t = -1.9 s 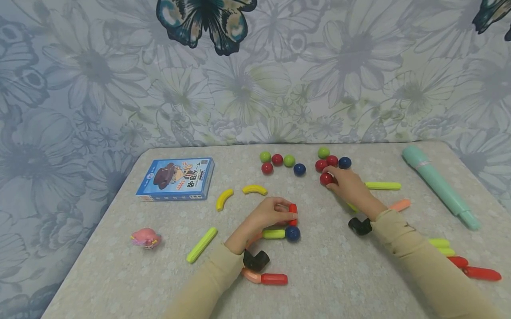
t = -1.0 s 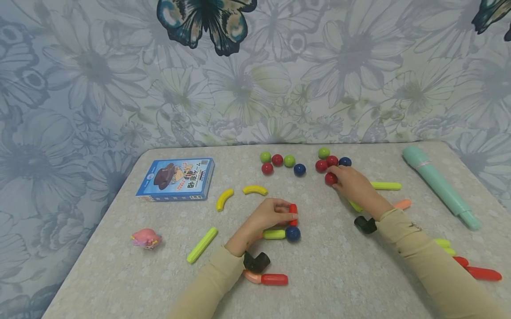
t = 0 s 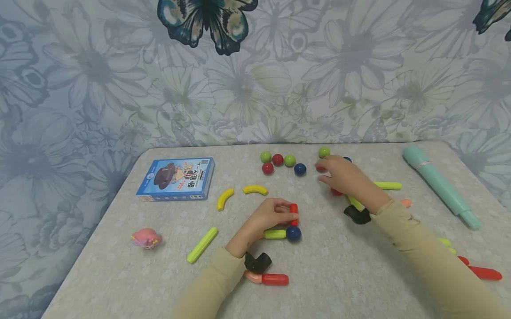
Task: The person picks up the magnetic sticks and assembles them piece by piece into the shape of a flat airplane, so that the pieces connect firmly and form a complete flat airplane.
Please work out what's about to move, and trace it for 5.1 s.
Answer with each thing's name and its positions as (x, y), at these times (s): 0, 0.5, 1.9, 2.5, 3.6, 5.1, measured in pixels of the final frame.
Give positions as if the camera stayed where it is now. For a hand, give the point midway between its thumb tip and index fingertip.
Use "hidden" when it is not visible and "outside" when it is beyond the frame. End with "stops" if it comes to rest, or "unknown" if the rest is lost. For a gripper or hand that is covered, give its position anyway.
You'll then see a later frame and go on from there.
yellow curved magnetic stick: (255, 189) (255, 189) (304, 194) (300, 197) (308, 179) (298, 193)
right hand: (307, 176) (252, 187) (299, 193) (294, 198) (298, 181) (292, 194)

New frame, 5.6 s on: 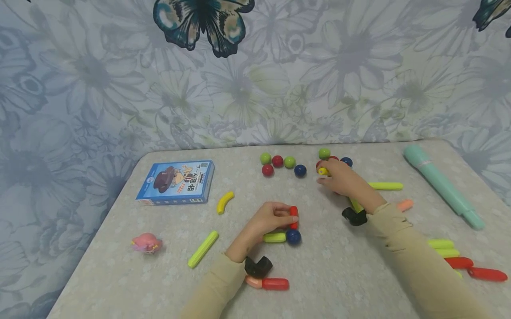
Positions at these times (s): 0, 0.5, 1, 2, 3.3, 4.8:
red magnetic ball: (339, 189) (337, 191) (301, 196) (292, 200) (287, 201) hidden
yellow curved magnetic stick: (323, 171) (346, 184) (315, 188) (306, 192) (299, 190) (293, 189)
short red magnetic stick: (294, 217) (294, 217) (293, 217) (293, 218) (288, 219) (281, 216)
left hand: (288, 215) (288, 214) (288, 214) (287, 206) (281, 205) (282, 194)
right hand: (313, 178) (329, 188) (293, 192) (284, 197) (290, 193) (287, 189)

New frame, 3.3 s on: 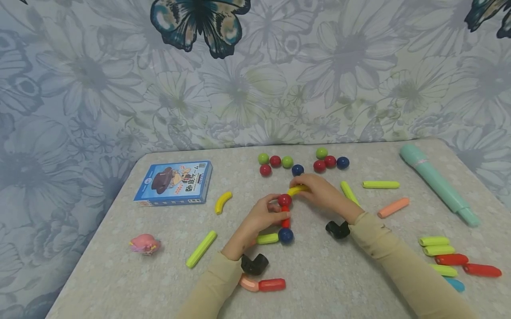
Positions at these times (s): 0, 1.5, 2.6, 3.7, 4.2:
red magnetic ball: (319, 167) (319, 167) (318, 170) (311, 195) (311, 194)
left hand: (279, 204) (279, 193) stops
right hand: (287, 192) (285, 188) (309, 171) (305, 195) (323, 188)

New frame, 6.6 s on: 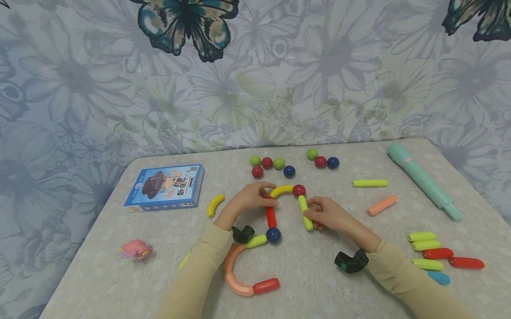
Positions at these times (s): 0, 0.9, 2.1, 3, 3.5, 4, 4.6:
blue magnetic ball: (333, 163) (333, 163) (333, 163) (334, 163) (330, 174) (317, 233) (313, 232)
left hand: (271, 196) (267, 197) (298, 212) stops
right hand: (298, 208) (297, 208) (319, 204) (332, 158) (324, 175) (312, 231) (309, 230)

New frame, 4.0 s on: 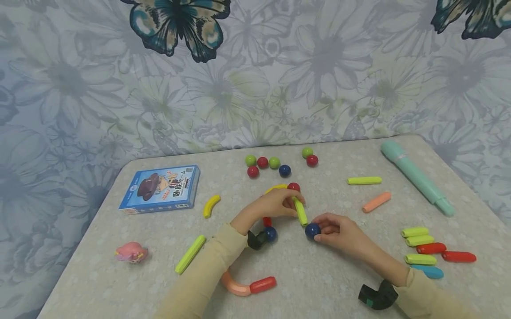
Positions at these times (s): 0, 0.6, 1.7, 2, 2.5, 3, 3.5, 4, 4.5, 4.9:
left hand: (294, 209) (294, 209) (276, 212) (264, 234) (263, 233) (185, 234) (229, 232) (250, 240) stops
right hand: (307, 229) (304, 228) (292, 224) (292, 231) (293, 230) (295, 229) (296, 228) (297, 227) (378, 216) (406, 229)

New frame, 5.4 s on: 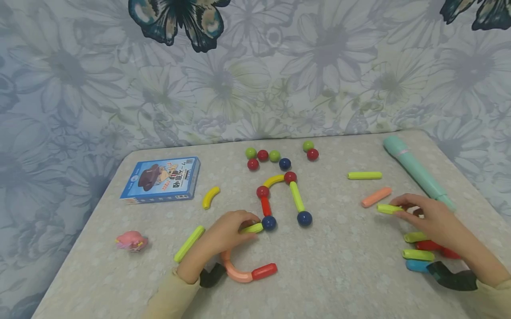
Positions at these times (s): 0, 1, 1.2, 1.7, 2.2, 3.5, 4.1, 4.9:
short lime magnetic stick: (390, 209) (286, 219) stops
short lime magnetic stick: (418, 254) (418, 254) (418, 254) (418, 254) (418, 254) (418, 254) (411, 252) (394, 241)
short red magnetic stick: (264, 271) (264, 271) (264, 271) (264, 271) (264, 271) (258, 258) stops
left hand: (252, 230) (249, 230) (249, 230) (250, 230) (246, 235) (247, 262) stops
right hand: (382, 210) (281, 219) (282, 221) (280, 222) (309, 218) (400, 238) (402, 253) (370, 221)

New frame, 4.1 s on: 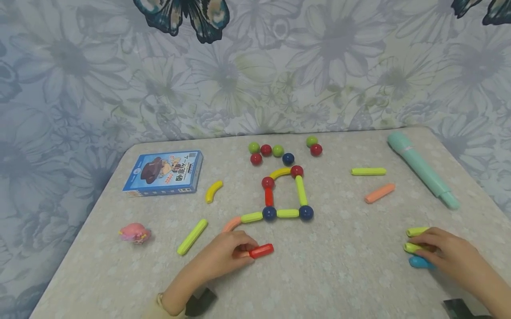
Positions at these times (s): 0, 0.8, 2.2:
short lime magnetic stick: (414, 248) (399, 237) (399, 237)
red magnetic ball: (316, 150) (316, 150) (292, 247)
right hand: (406, 249) (374, 217) (285, 246)

